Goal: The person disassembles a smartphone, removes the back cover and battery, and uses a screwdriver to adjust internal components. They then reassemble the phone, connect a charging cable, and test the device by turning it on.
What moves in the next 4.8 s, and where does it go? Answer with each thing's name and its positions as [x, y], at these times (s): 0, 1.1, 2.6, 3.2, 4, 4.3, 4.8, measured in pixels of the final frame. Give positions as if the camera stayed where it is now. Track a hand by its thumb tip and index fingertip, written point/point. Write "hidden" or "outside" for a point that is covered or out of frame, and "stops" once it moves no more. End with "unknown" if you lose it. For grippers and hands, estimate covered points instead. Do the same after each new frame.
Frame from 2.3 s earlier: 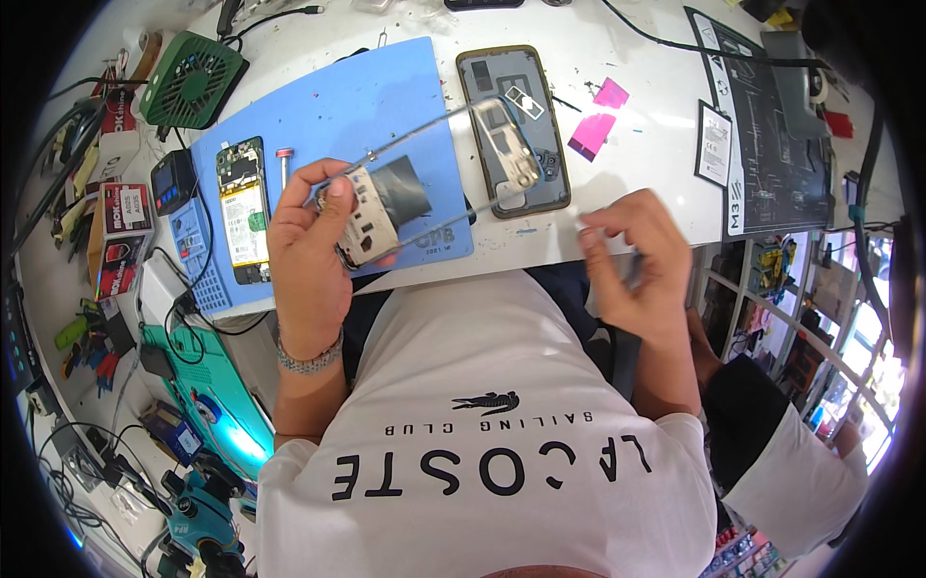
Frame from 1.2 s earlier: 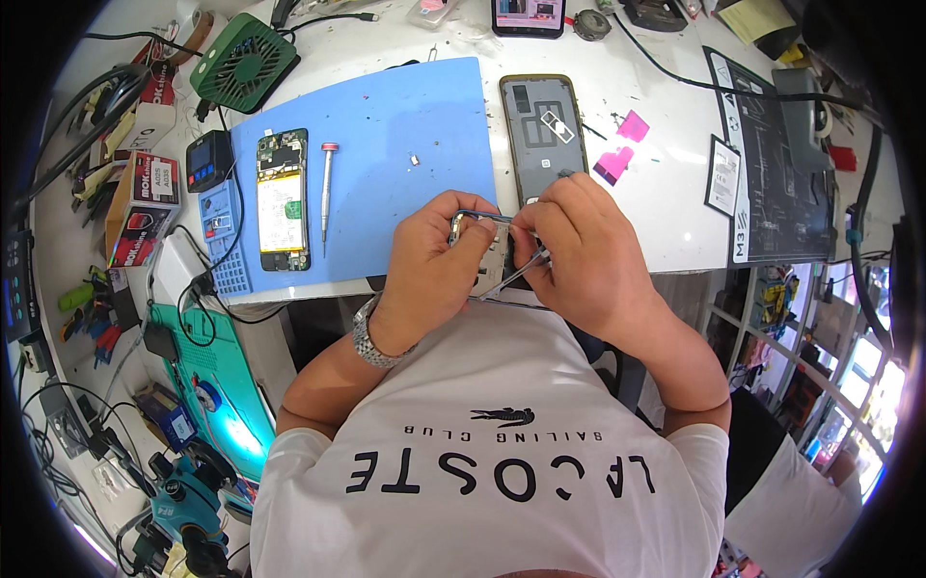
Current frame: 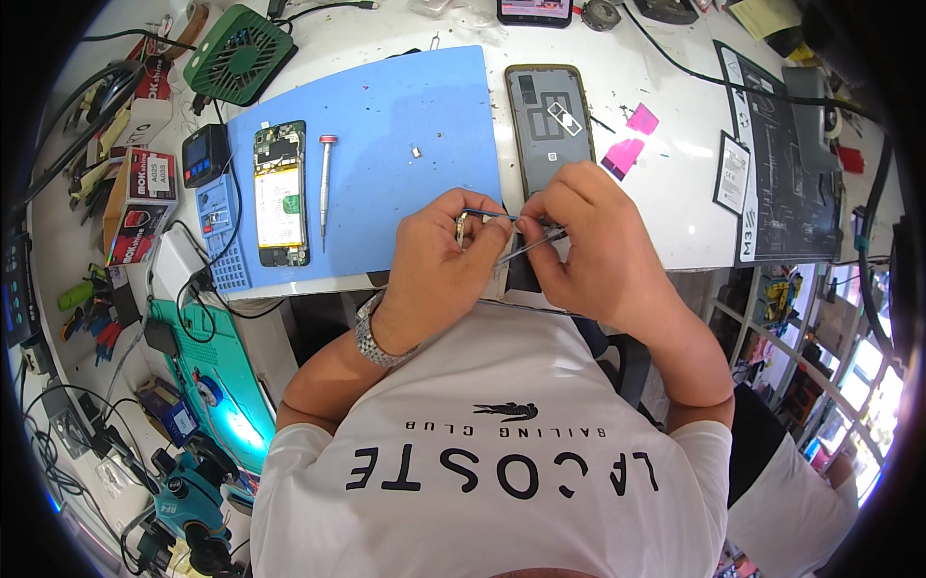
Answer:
blue phone midframe: [492, 225] [203, 221] [390, 213] [399, 248] [408, 247] [410, 246] [398, 176]
phone body with black screen: [281, 194] [281, 194] [499, 91] [407, 195] [399, 208] [403, 210] [409, 214]
dark metal tweezers: [530, 246] [643, 136] stops
left hand: [504, 220]/[502, 223] [172, 268]/[164, 246] [334, 215]/[338, 191] [309, 191]/[367, 186] [329, 194]/[368, 192] [353, 197]/[373, 189] [356, 210]/[366, 191]
right hand: [542, 235]/[543, 217] [314, 256]/[302, 225] [475, 160]/[514, 62] [474, 233]/[402, 152] [470, 236]/[393, 168] [462, 240]/[398, 171] [440, 187]/[418, 152]

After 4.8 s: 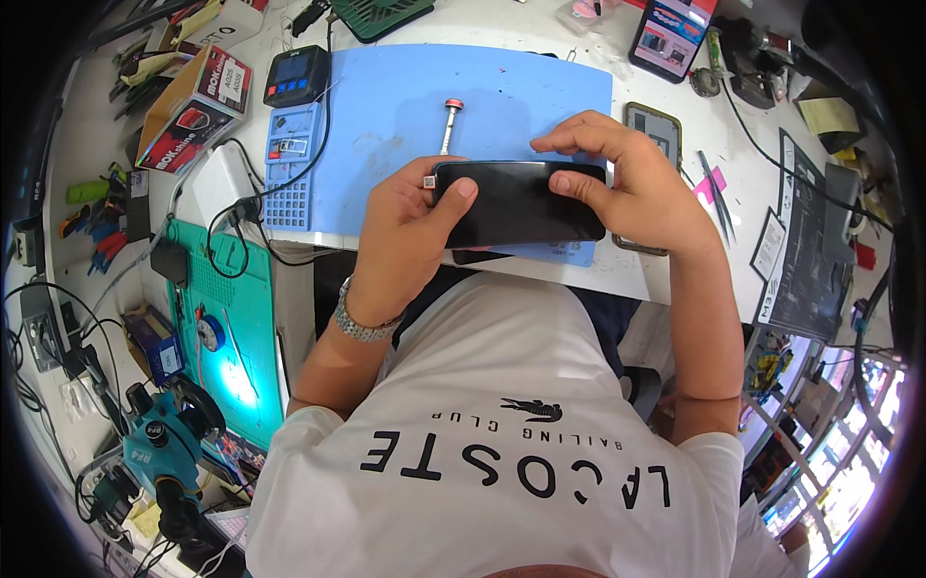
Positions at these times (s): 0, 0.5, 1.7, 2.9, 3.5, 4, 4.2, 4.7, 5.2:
blue phone midframe: [518, 163] [520, 175] [523, 190] [524, 219] [504, 201] [533, 194] [537, 197] [534, 192] [505, 198]
phone body with black screen: [518, 202] [519, 217] [520, 218] [519, 228] [500, 213] [528, 214] [533, 217] [534, 216] [514, 222]
dark metal tweezers: [716, 197] [716, 197] [716, 197] [716, 197] [716, 197] [715, 195] [715, 195] [715, 238] [599, 245]
left hand: [474, 181]/[477, 167] [471, 196]/[474, 176] [492, 212]/[494, 187] [498, 236]/[491, 208] [491, 219]/[487, 189] [486, 217]/[482, 191] [491, 218]/[486, 191] [494, 217]/[487, 189] [493, 223]/[486, 197]
right hand: [552, 187]/[540, 148] [551, 186]/[548, 179] [544, 207]/[546, 191] [539, 231]/[532, 211] [526, 211]/[535, 193] [644, 169]/[649, 153] [720, 210]/[729, 207] [688, 225]/[714, 202] [551, 234]/[567, 212]

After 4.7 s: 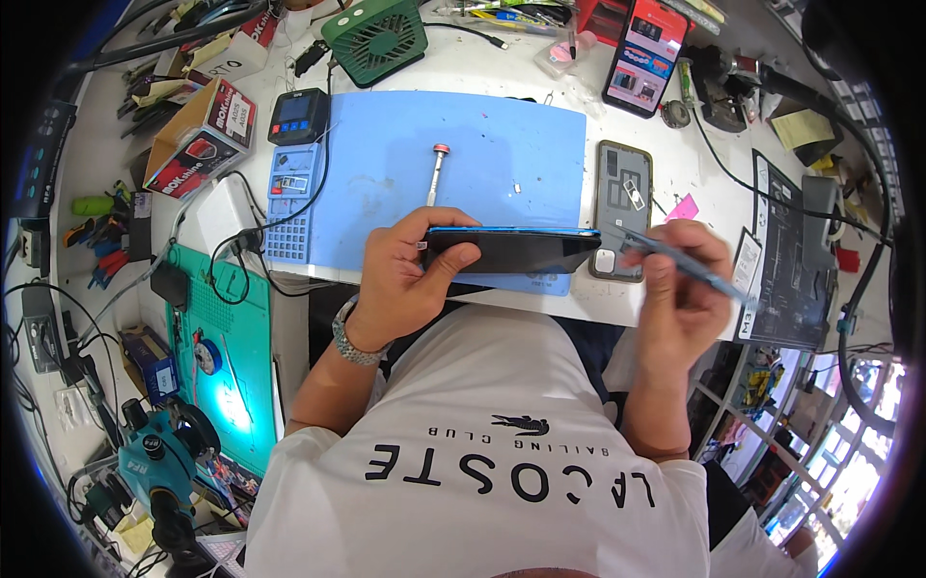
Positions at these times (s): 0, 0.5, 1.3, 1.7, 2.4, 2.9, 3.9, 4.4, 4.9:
blue phone midframe: [514, 230] [487, 236] [513, 234] [511, 229] [488, 232] [497, 258] [514, 251] [516, 246] [517, 242]
phone body with black screen: [514, 251] [495, 258] [511, 254] [511, 250] [503, 260] [503, 270] [507, 265] stops
dark metal tweezers: [680, 262] [570, 275] [669, 279] [647, 233] [583, 256] [587, 299] [554, 325] [541, 326] [552, 319]
left hand: [477, 253]/[471, 227] [477, 258]/[471, 235] [474, 257]/[468, 235] [471, 252]/[465, 228] [490, 258]/[482, 235] [495, 277]/[489, 255] [493, 275]/[490, 252] [489, 270]/[490, 247] [487, 266]/[487, 243]
right hand: [652, 252]/[677, 229] [527, 267]/[540, 246] [594, 244]/[601, 229] [600, 208]/[586, 193] [533, 249]/[539, 229] [536, 288]/[553, 269] [515, 299]/[523, 291] [512, 305]/[511, 296] [516, 290]/[522, 283]

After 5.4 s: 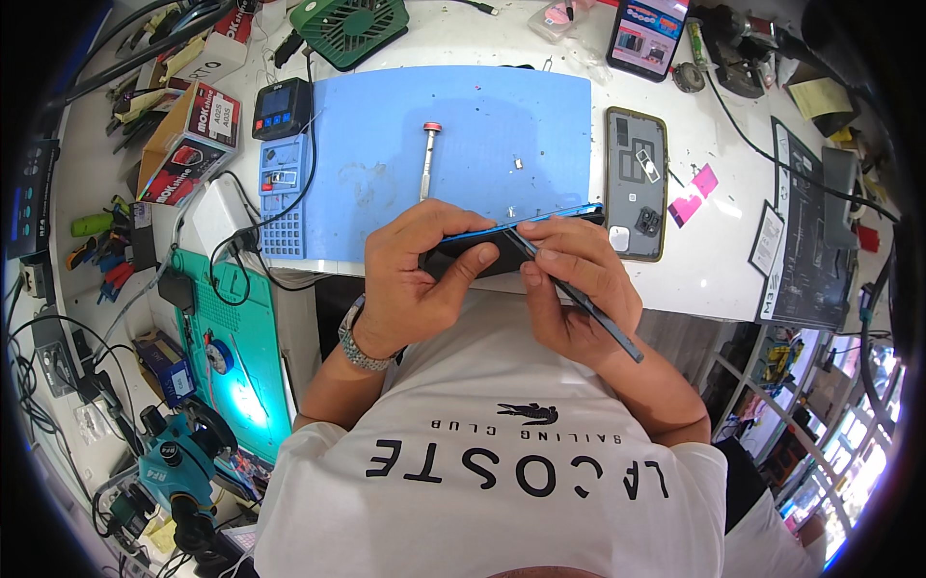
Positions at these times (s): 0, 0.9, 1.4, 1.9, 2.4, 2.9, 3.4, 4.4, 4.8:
blue phone midframe: [517, 223] [515, 224] [517, 225] [518, 224] [510, 214] [511, 218] [499, 224] [485, 227] [488, 226]
dark metal tweezers: [573, 293] [581, 287] [561, 302] [623, 239] [612, 245] [620, 250] [557, 284] stops
left hand: [490, 250]/[485, 228] [489, 250]/[485, 229] [486, 248]/[486, 227] [481, 245]/[481, 224] [477, 236]/[468, 216] stops
right hand: [527, 264]/[539, 254] [528, 254]/[542, 242] [524, 268]/[538, 265] [621, 226]/[606, 192] [618, 233]/[569, 198] [594, 222]/[581, 203] [558, 242]/[530, 220] [564, 256]/[511, 227] [563, 250]/[514, 224]

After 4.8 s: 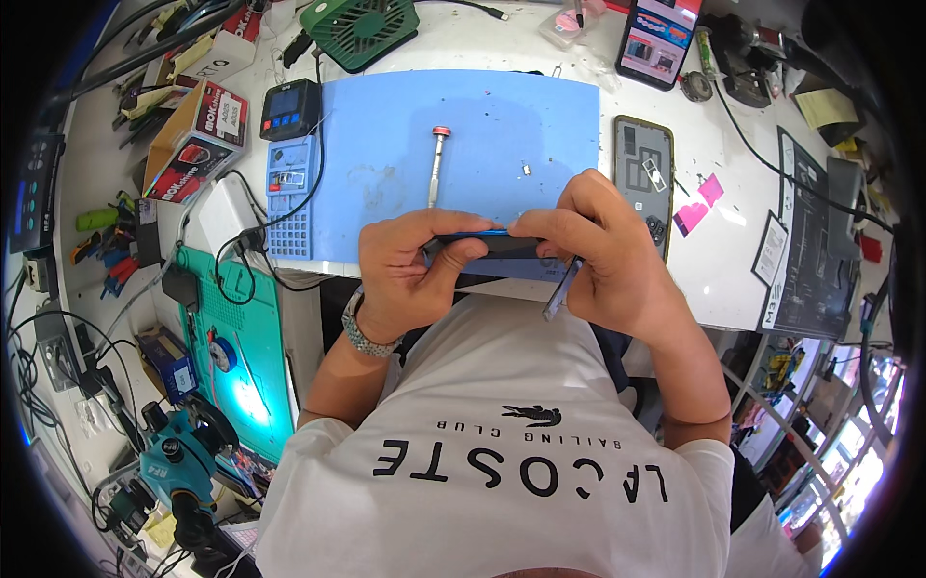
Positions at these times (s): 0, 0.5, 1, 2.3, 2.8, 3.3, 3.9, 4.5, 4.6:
blue phone midframe: [495, 233] [492, 229] [537, 168] [619, 193] [605, 194] [589, 203] [574, 196] [581, 190] [580, 188]
phone body with black screen: [501, 246] [500, 245] [517, 201] [618, 203] [604, 203] [587, 210] [573, 206] [580, 198] [580, 196]
dark metal tweezers: [564, 285] [560, 282] [639, 241] [680, 262] [666, 241] [603, 244] [607, 230] hidden hidden
left hand: [481, 242]/[480, 224] [480, 238]/[479, 220] [446, 214]/[454, 169] [590, 208]/[602, 186] [579, 206]/[593, 184] [561, 211]/[580, 196] [539, 205]/[560, 184] [517, 206]/[548, 180] [522, 205]/[555, 179]
right hand: [568, 258]/[521, 231] [567, 255]/[518, 230] [571, 219]/[568, 196] [636, 211]/[651, 190] [657, 214]/[649, 197] [628, 218]/[616, 201] [630, 215]/[615, 201] [657, 210]/[638, 189] [663, 211]/[645, 186]

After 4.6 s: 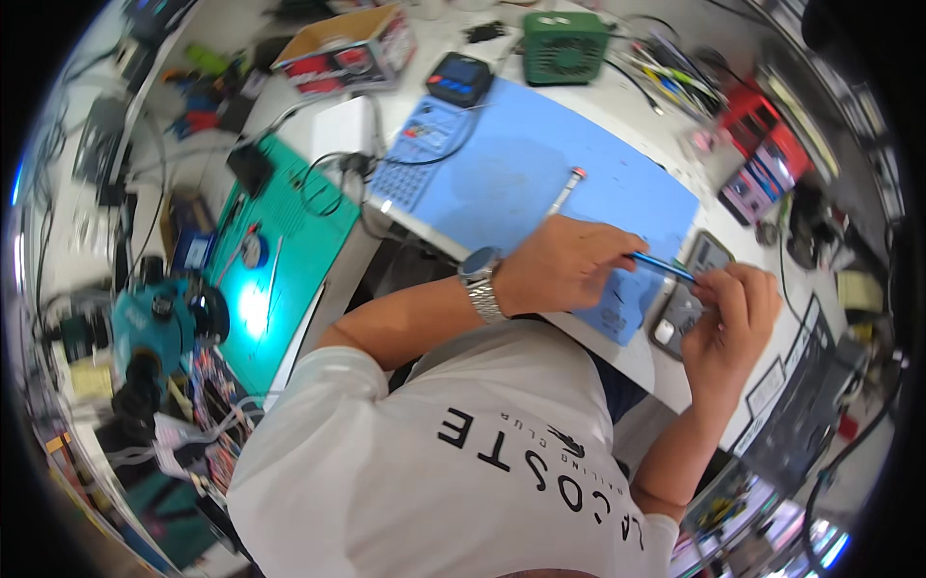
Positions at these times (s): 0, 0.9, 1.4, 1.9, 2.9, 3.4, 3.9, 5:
blue phone midframe: [658, 264] [462, 260] [308, 336] [375, 305] [325, 343] [308, 318] [414, 368] [476, 312]
phone body with black screen: [655, 270] [493, 257] [308, 307] [387, 323] [344, 324] [328, 305] [395, 326] [450, 290]
dark metal tweezers: hidden [553, 309] hidden hidden [598, 397] [658, 407] [632, 488] [568, 401]
white multi-head charging cable: hidden hidden hidden [363, 257] [494, 358] [515, 371] [513, 404] [506, 429]
left hand: [607, 257]/[644, 248] [472, 326]/[473, 267] [325, 318]/[332, 284] [397, 342]/[412, 315] [333, 329]/[370, 301] [334, 305]/[353, 287] [384, 335]/[415, 283] [472, 289]/[477, 247]
right hand: [709, 308]/[707, 282] [528, 304]/[529, 306] [390, 259]/[390, 239] [405, 272]/[385, 292] [592, 402]/[599, 410] [636, 406]/[661, 398] [605, 471]/[606, 445] [513, 382]/[513, 363]

